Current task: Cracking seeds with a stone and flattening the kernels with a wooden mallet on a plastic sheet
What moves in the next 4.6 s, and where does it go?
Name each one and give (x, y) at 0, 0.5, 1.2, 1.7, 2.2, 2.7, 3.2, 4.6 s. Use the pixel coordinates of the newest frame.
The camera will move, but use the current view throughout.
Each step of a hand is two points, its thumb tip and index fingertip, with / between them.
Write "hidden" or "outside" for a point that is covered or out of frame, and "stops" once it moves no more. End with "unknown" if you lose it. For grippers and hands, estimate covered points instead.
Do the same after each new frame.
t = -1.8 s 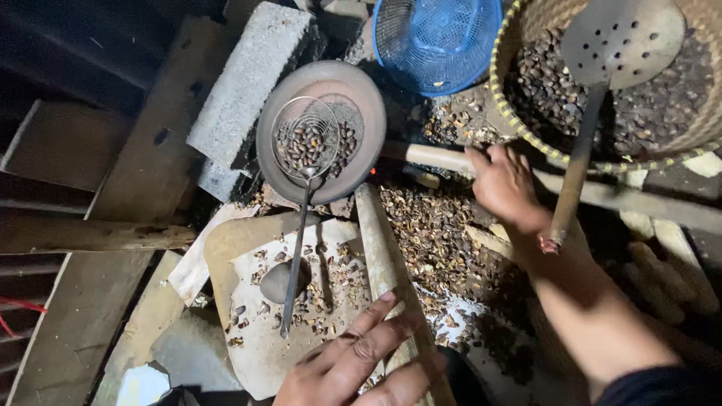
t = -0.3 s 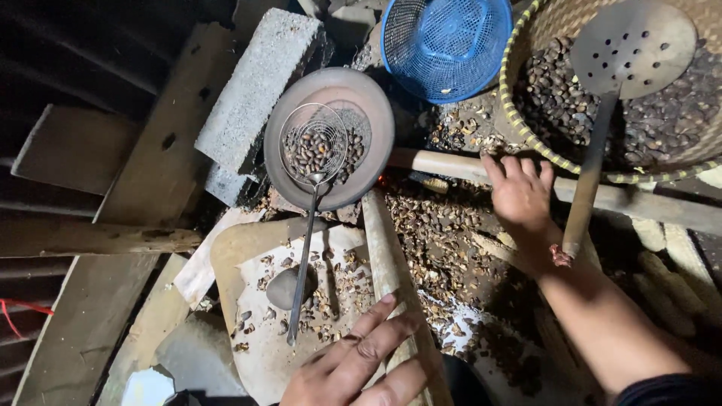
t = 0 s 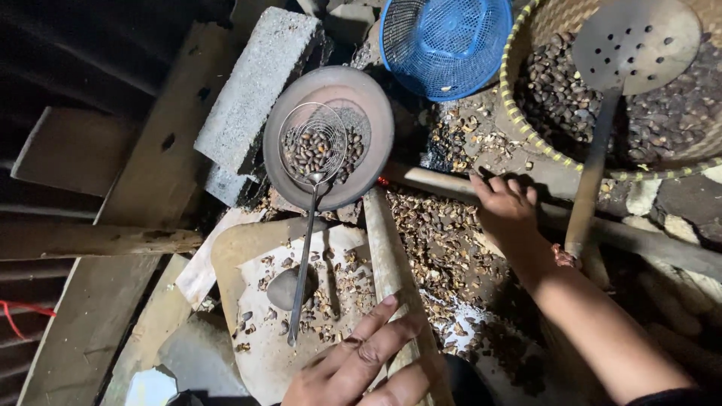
short bamboo blowpipe: (395, 293) (395, 294) (394, 293) (395, 293) (362, 308) (398, 324) (488, 281) (488, 281)
stained beige cloth: (305, 316) (305, 316) (305, 316) (305, 316) (305, 316) (305, 316) (305, 316) (316, 331)
left hand: (427, 372)/(429, 364) (426, 377)/(430, 366) (423, 379)/(439, 357) (424, 378)/(439, 356) (326, 351)/(340, 333) outside/(382, 383) unknown
right hand: (487, 201)/(476, 177) (478, 191)/(477, 174) (484, 197)/(481, 179) (472, 208)/(468, 200) (402, 209)/(395, 204) (455, 358)/(430, 282) (500, 311)/(493, 283) (287, 327)/(260, 303)

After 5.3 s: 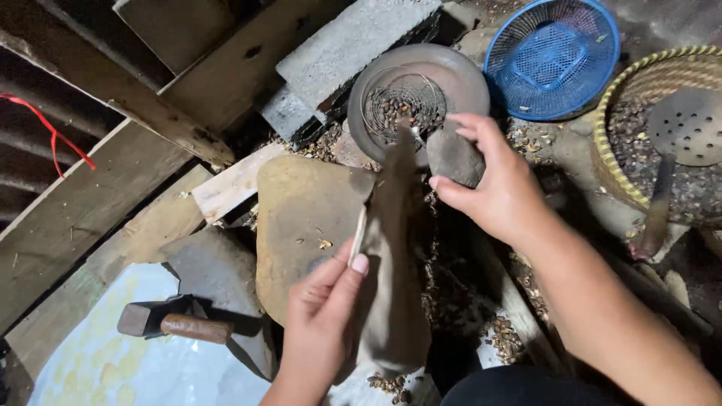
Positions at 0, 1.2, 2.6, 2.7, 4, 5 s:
long-handled wire skimmer: (413, 126) (428, 134) (439, 154) stops
stained beige cloth: (389, 265) (324, 261) (331, 256) stops
round grey stone: (455, 156) (357, 287) (357, 287) (357, 287) (370, 238) (338, 260)
handful of roasted seeds: hidden hidden (394, 133) (382, 129) (335, 256) (307, 266)
left hand: (358, 271)/(362, 242) (325, 271)/(328, 265) (289, 235)/(299, 227) (291, 208)/(312, 198) (349, 264)/(339, 252) (318, 269)/(311, 259)
right hand: (438, 191)/(450, 122) (494, 183)/(490, 173) (390, 118)/(393, 120) (380, 114)/(373, 124) (367, 252)/(366, 224) (332, 273)/(320, 255)

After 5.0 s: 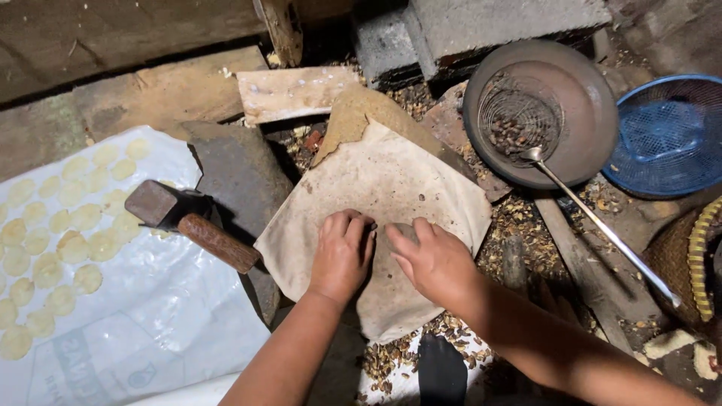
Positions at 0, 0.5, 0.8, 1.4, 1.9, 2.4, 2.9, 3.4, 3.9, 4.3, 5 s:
round grey stone: (404, 237) (414, 222) (432, 218) (412, 221) (399, 218) (402, 217) (415, 202) (396, 216) (397, 226) (389, 220) (373, 219)
handful of roasted seeds: (372, 229) (373, 223) (402, 227) (382, 225) (380, 225) (379, 226) (397, 231) (385, 233) (371, 236) (357, 236) (321, 236)
left hand: (374, 234)/(370, 220) (374, 231)/(372, 222) (394, 237)/(390, 223) (381, 232)/(375, 225) (362, 238)/(360, 222) (376, 230)/(370, 225) (366, 239)/(364, 219) (357, 243)/(354, 225) (372, 239)/(364, 231) (344, 249)/(347, 229) (330, 246)/(337, 228)
right hand: (396, 249)/(390, 223) (414, 236)/(414, 211) (426, 230)/(426, 204) (410, 232)/(414, 210) (397, 237)/(399, 207) (399, 228)/(406, 204) (412, 217)/(412, 189) (395, 236)/(398, 208) (397, 242)/(397, 214) (388, 234)/(389, 207) (369, 243)/(371, 212)

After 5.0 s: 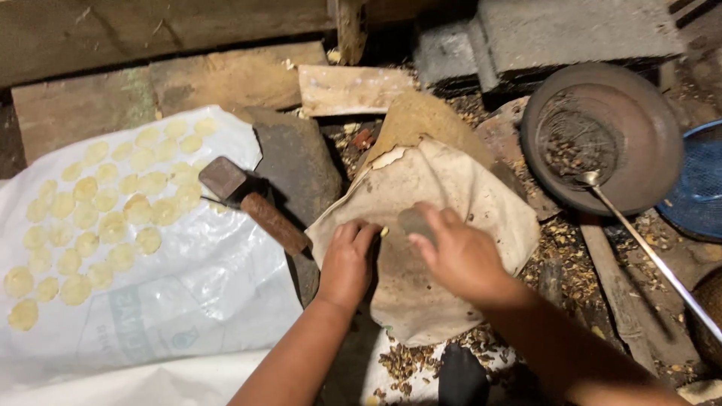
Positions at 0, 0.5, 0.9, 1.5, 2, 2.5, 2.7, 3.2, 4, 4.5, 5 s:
round grey stone: (416, 223) (413, 231) (397, 213) (423, 182) (426, 191) stops
wooden-handled mallet: (252, 203) (252, 203) (252, 203) (252, 203) (252, 203) (252, 203) (252, 203) (252, 203) (252, 203) (252, 203) (242, 177)
handful of roasted seeds: (384, 231) (384, 236) (400, 241) (400, 241) (448, 242) (469, 249) (458, 246) (495, 249) (398, 269) hidden hidden
left hand: (373, 244)/(382, 227) (392, 228)/(388, 194) (380, 237)/(373, 219) (393, 233)/(385, 221) (387, 221)/(392, 215) (382, 216)/(394, 218) (364, 206)/(372, 208) (407, 218)/(409, 211) (365, 239)/(380, 239) (80, 165)/(116, 139) (119, 250)/(132, 246)
right hand: (414, 246)/(418, 216) (412, 244)/(415, 216) (395, 233)/(396, 204) (432, 205)/(413, 177) (450, 242)/(451, 229) (445, 256)/(443, 248) (451, 259)/(450, 243) (473, 254)/(462, 248) (397, 259)/(391, 241) (333, 230)/(328, 200) (258, 203)/(280, 195)

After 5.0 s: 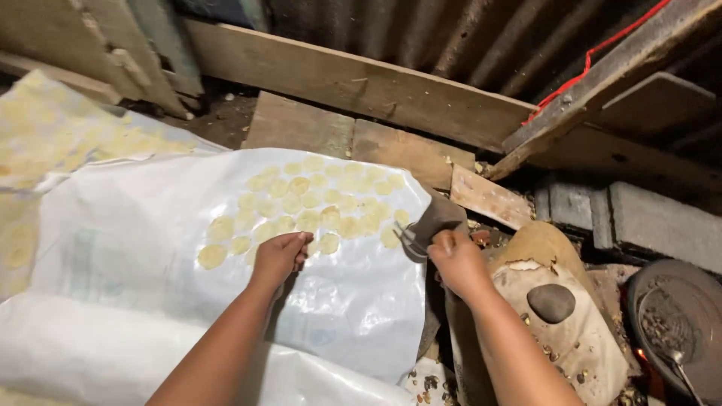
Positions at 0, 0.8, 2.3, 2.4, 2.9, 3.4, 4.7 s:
wooden-handled mallet: (440, 229) (437, 207) (425, 185) (420, 202) (444, 247) (414, 234) (393, 239)
white plastic sheet with flattened chips: (231, 271) (231, 271) (231, 271) (231, 271) (236, 254) (227, 261) (227, 261)
left hand: (306, 234)/(310, 235) (384, 199)/(385, 194) (328, 218)/(335, 217) (338, 228)/(340, 221) (382, 240)/(382, 236) (352, 241)/(355, 235) (330, 257)/(334, 249)
right hand: (435, 251)/(448, 252) (428, 225)/(452, 216) (424, 207)/(435, 203) (421, 220)/(434, 215) (429, 266)/(446, 261) (412, 256)/(430, 245) (392, 262)/(411, 251)

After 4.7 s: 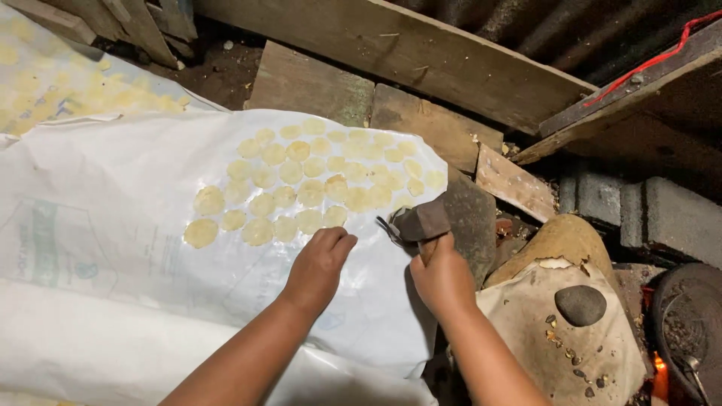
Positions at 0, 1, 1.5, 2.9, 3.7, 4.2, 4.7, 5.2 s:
long-handled wire skimmer: (697, 380) (697, 380) (697, 380) (697, 380) (697, 380) (697, 380) (661, 384) (677, 385)
stained beige cloth: (564, 336) (564, 336) (564, 336) (543, 352) outside (553, 350) (586, 353) (588, 345)
round grey stone: (580, 306) (580, 306) (580, 306) outside outside stops
wooden-handled mallet: (425, 232) (405, 227) (405, 221) (417, 276) stops
white plastic sheet with flattened chips: (226, 248) (218, 255) (215, 254) (419, 253) stops
left hand: (351, 249)/(356, 240) (292, 206)/(257, 175) (294, 206)/(262, 173) (488, 296)/(476, 277) outside (504, 308)/(482, 276) (537, 313)/(555, 285) (589, 362)/(589, 318)
right hand: (421, 258)/(441, 245) (403, 249)/(423, 236) (401, 251)/(416, 237) outside outside outside outside outside

